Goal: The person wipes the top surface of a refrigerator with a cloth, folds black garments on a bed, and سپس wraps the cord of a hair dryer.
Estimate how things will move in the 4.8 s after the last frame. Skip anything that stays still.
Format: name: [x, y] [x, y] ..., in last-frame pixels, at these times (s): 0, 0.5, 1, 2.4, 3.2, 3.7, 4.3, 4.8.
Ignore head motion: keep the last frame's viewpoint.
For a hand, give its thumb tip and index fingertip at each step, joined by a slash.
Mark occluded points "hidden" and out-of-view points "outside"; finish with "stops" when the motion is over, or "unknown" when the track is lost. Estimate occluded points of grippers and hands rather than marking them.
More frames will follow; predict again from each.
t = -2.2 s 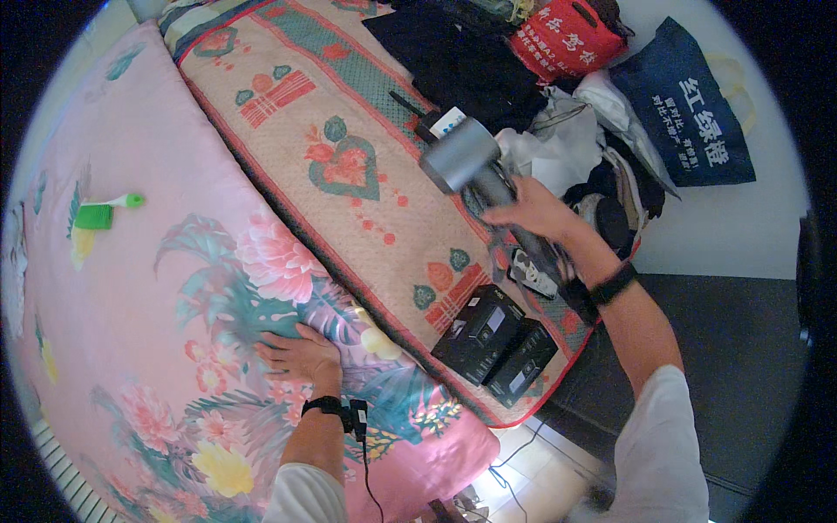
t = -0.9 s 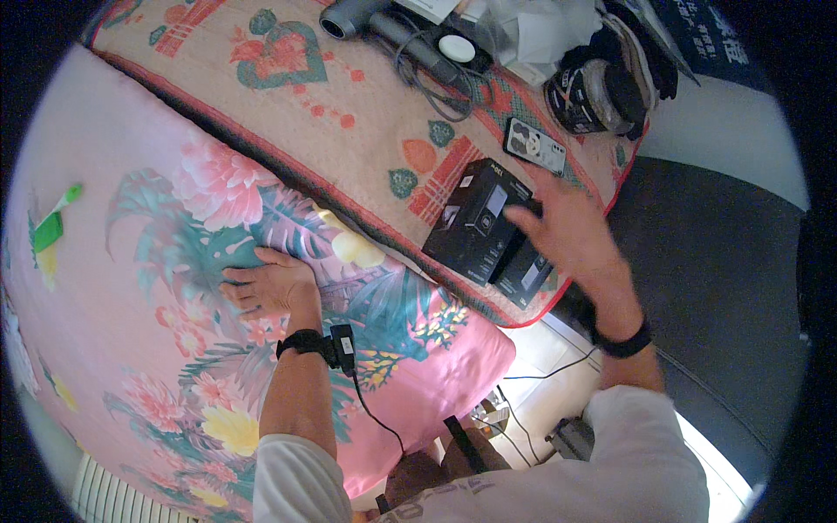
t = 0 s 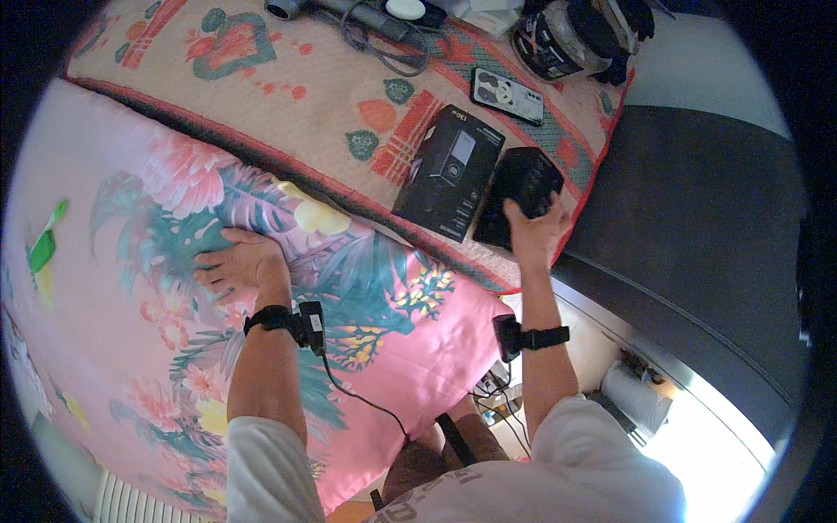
black product box: [519, 194] [570, 211] [559, 211] [542, 193] [542, 193] [538, 188] stops
black product box: [450, 173] [450, 173] [450, 173] [616, 195] [569, 197] [567, 188] [574, 190] [572, 193]
right hand: [512, 205]/[560, 194] [609, 233]/[582, 206] [592, 235]/[561, 205] [609, 194]/[656, 191] [525, 237]/[599, 232] [522, 222]/[593, 230] [532, 219]/[597, 237] [532, 224]/[598, 240]

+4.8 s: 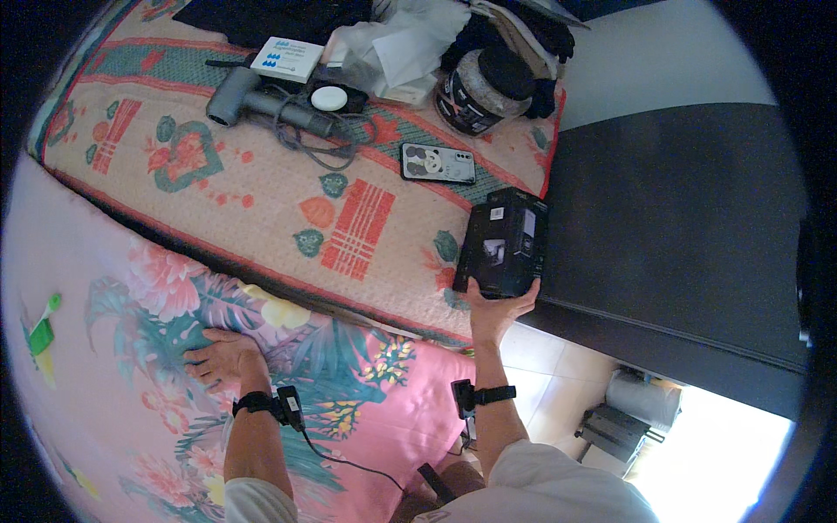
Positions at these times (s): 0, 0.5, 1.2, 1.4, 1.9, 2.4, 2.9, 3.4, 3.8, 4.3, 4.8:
black product box: [472, 248] [560, 159] [501, 68] [512, 67] [502, 68] [499, 68] [511, 71] [511, 71] [511, 71] [511, 71] hidden
black product box: [511, 242] [609, 157] [534, 46] [546, 47] [534, 42] [533, 46] [540, 45] [538, 50] [538, 50] [538, 50] hidden
right hand: [477, 281]/[543, 281] [580, 207]/[651, 195] [551, 95]/[580, 48] [569, 100]/[591, 48] [540, 57]/[559, 8] [541, 66]/[551, 16] [543, 69]/[565, 14] [445, 356]/[432, 314] [425, 364]/[411, 317] [437, 338]/[414, 293] [446, 301]/[405, 269]

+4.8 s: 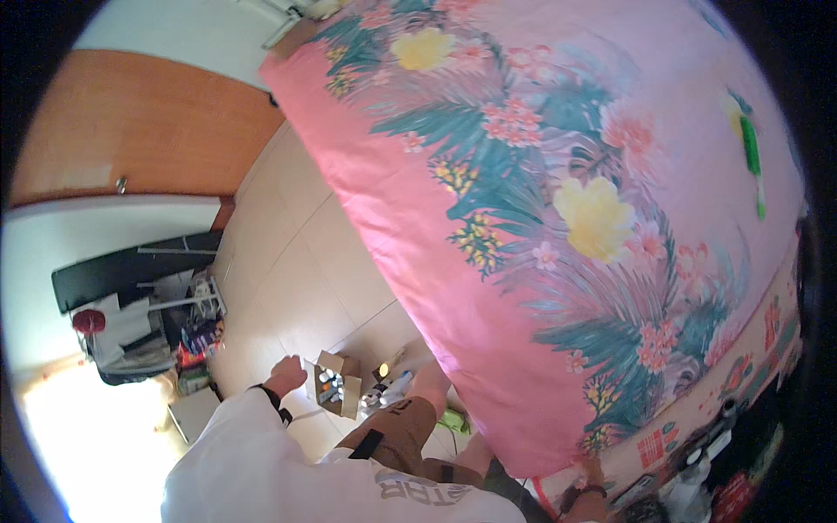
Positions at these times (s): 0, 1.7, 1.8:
left hand: [306, 373]/[299, 366] [346, 469]/[346, 472] [346, 470]/[345, 473]
right hand: [567, 467]/[599, 450] [633, 482]/[638, 485] [630, 483]/[634, 487]

